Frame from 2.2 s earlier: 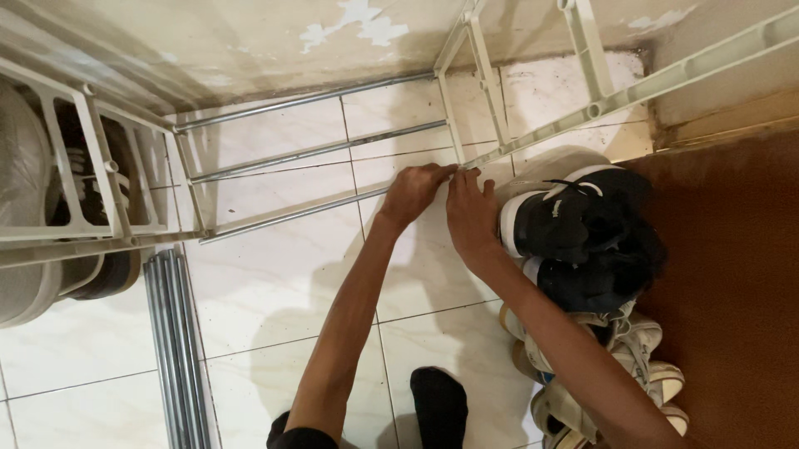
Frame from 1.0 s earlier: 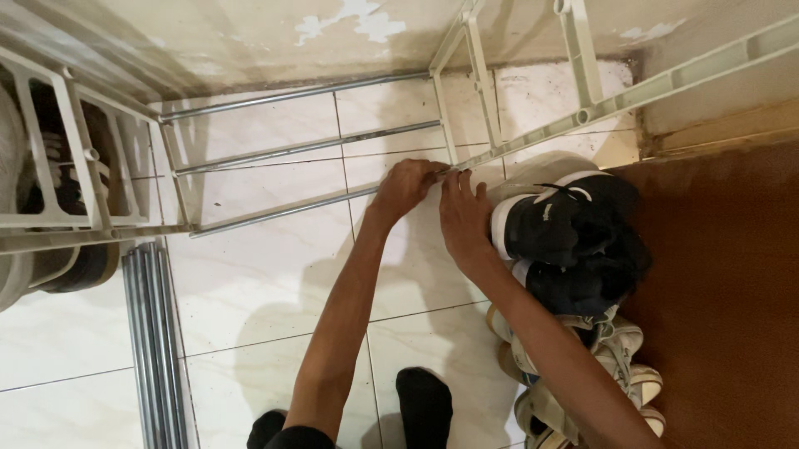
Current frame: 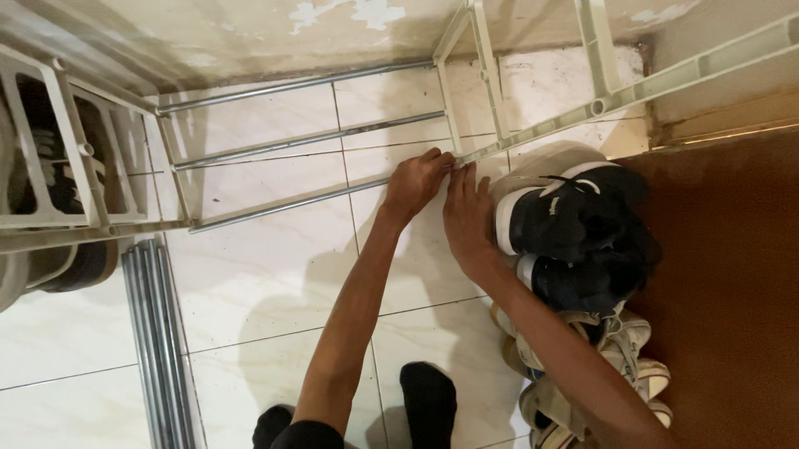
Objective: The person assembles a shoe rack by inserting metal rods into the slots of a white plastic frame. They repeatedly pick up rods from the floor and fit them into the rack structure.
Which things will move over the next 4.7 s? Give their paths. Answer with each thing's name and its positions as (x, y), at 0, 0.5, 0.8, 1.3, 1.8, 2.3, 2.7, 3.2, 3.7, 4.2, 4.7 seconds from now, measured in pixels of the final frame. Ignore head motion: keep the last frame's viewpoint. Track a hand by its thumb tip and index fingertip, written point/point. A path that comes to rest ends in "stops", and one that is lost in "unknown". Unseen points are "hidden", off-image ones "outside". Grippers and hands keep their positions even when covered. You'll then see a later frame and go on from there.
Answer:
right hand: (457, 209)/(458, 172) (460, 209)/(459, 170) (465, 214)/(460, 175) (465, 219)/(462, 178) (466, 215)/(466, 179) (467, 223)/(463, 178) (468, 219)/(465, 180) (468, 219)/(466, 175) (466, 212)/(463, 172) stops

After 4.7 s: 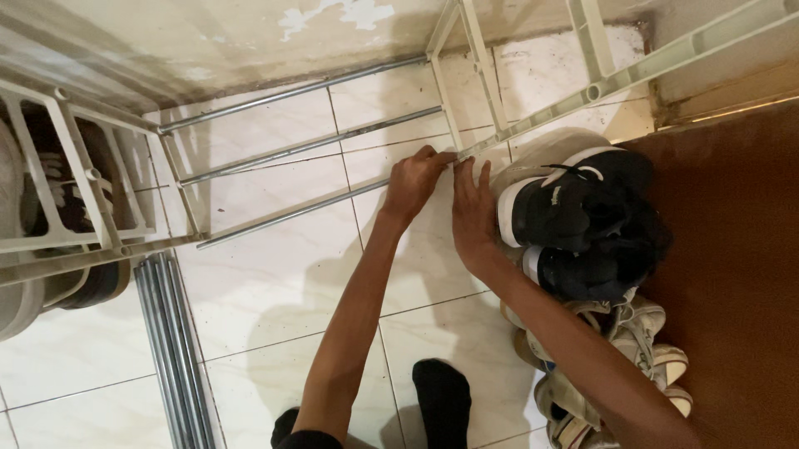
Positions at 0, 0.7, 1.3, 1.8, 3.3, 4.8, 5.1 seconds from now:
silver metal rod: (327, 202) (325, 203) (331, 217) (316, 232) (157, 359) (116, 395) (132, 396)
left hand: (444, 165)/(452, 155) (436, 167)/(451, 149) (429, 173)/(441, 156) (394, 170)/(392, 157) (124, 368)/(97, 365) (88, 391)/(44, 385) (86, 394)/(47, 388)
right hand: (467, 209)/(460, 169) (471, 222)/(463, 182) (468, 207)/(464, 173) (409, 172)/(402, 145) (110, 304)/(84, 292) (69, 342)/(45, 350) (69, 346)/(51, 352)

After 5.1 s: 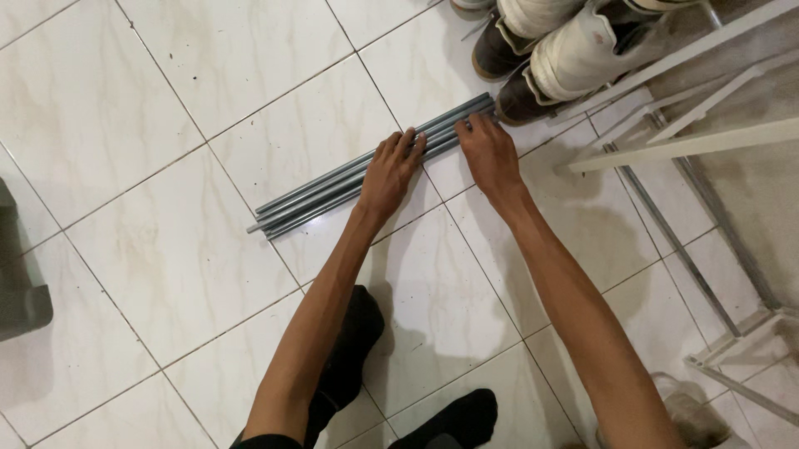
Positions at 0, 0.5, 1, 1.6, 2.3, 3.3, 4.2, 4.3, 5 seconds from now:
silver metal rod: (674, 241) (674, 241) (674, 241) (674, 241) (649, 253) (647, 257) (646, 248) (642, 243) (631, 241)
left hand: (416, 161)/(421, 132) (416, 159)/(422, 128) (517, 177)/(532, 154) (610, 206)/(640, 181) (577, 195)/(597, 167) (579, 184)/(607, 157) (615, 203)/(640, 189) (636, 216)/(658, 208) (673, 246)/(674, 245)
right hand: (473, 139)/(463, 127) (469, 144)/(470, 135) (539, 167)/(545, 169) (652, 223)/(690, 204) (624, 218)/(634, 214) (607, 179)/(613, 177) (652, 219)/(667, 218) (662, 233)/(678, 230) (680, 252)/(678, 253)

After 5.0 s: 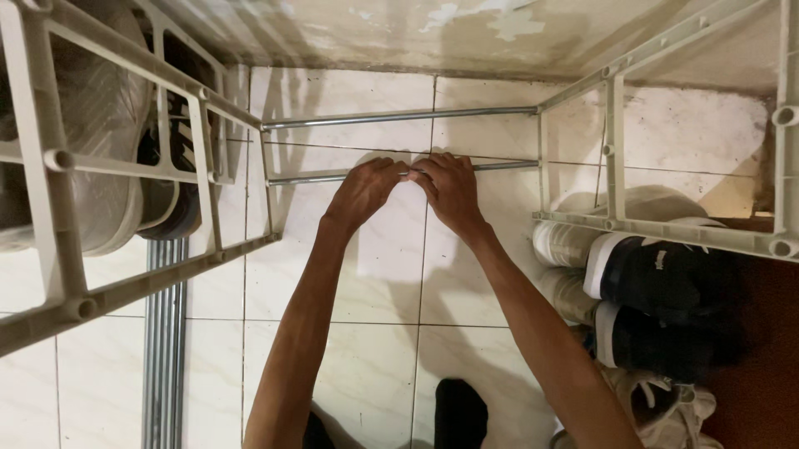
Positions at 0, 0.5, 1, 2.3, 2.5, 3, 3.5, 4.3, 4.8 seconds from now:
left hand: (401, 176)/(402, 174) (409, 178)/(406, 171) (409, 181)/(408, 171) (409, 179)/(405, 173) (410, 180)/(410, 174) (408, 171)/(408, 162) (410, 179)/(411, 172) (395, 180)/(388, 178) (305, 199)/(283, 180)
right hand: (410, 175)/(414, 171) (410, 175)/(418, 182) (413, 177)/(418, 175) (415, 174)/(425, 174) (418, 177)/(425, 179) (416, 175)/(418, 163) (423, 181)/(421, 171) (406, 179)/(410, 180) (327, 201)/(329, 179)

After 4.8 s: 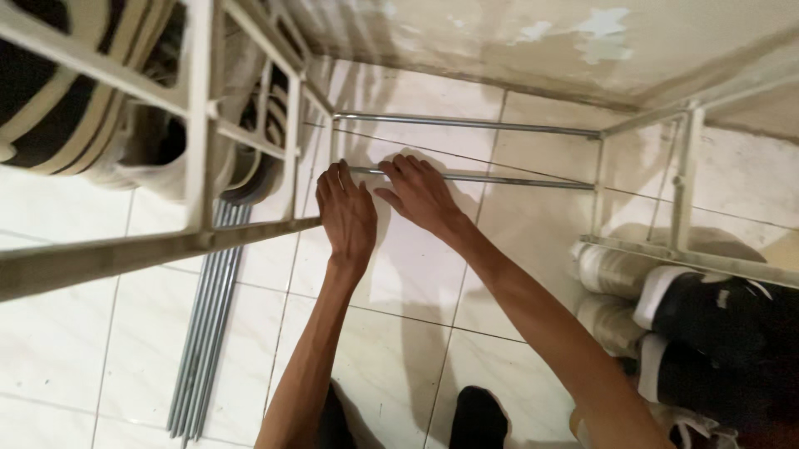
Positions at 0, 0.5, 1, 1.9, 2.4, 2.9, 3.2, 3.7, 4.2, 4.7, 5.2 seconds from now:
left hand: (360, 186)/(343, 165) (344, 205)/(331, 171) (345, 203)/(332, 170) (347, 205)/(336, 170) (344, 205)/(334, 170) (345, 204)/(330, 172) (347, 204)/(333, 172) (346, 203)/(333, 170) (346, 201)/(332, 169) (353, 185)/(334, 156) (366, 154)/(331, 128)
right hand: (379, 191)/(384, 170) (341, 178)/(337, 167) (343, 176)/(342, 171) (347, 176)/(352, 173) (344, 171)/(350, 174) (351, 179)/(344, 168) (351, 177)/(348, 172) (346, 171)/(350, 173) (356, 172)/(360, 169) (405, 157)/(404, 152) (386, 136)/(384, 122)

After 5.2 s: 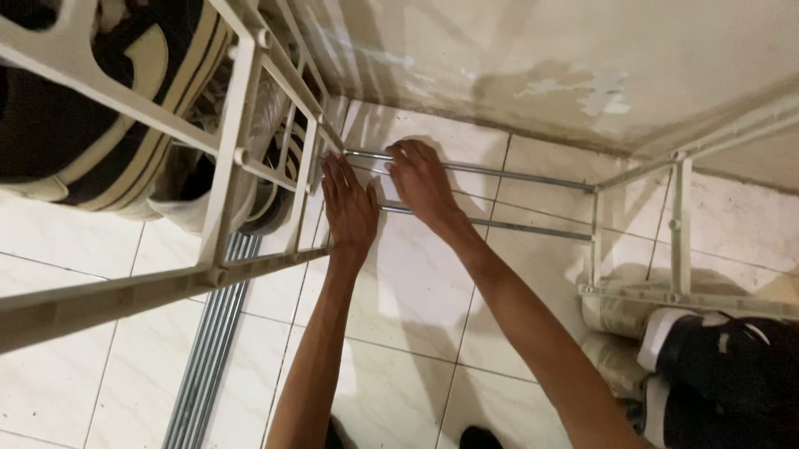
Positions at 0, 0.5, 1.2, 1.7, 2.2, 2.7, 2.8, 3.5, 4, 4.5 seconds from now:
silver metal rod: (468, 168) (475, 158) (472, 153) (476, 160) (474, 156) (472, 150) (474, 150) (476, 153) (473, 156) (471, 150)
left hand: (371, 181)/(338, 156) (366, 177)/(343, 143) (370, 174)/(344, 138) stops
right hand: (392, 165)/(390, 152) (360, 144)/(366, 143) (365, 140)/(372, 139) (360, 138)/(374, 157) (362, 141)/(374, 139) (355, 134)/(357, 133) (355, 133)/(356, 131) (356, 132)/(356, 130) (362, 138)/(365, 135) (363, 128)/(361, 121)

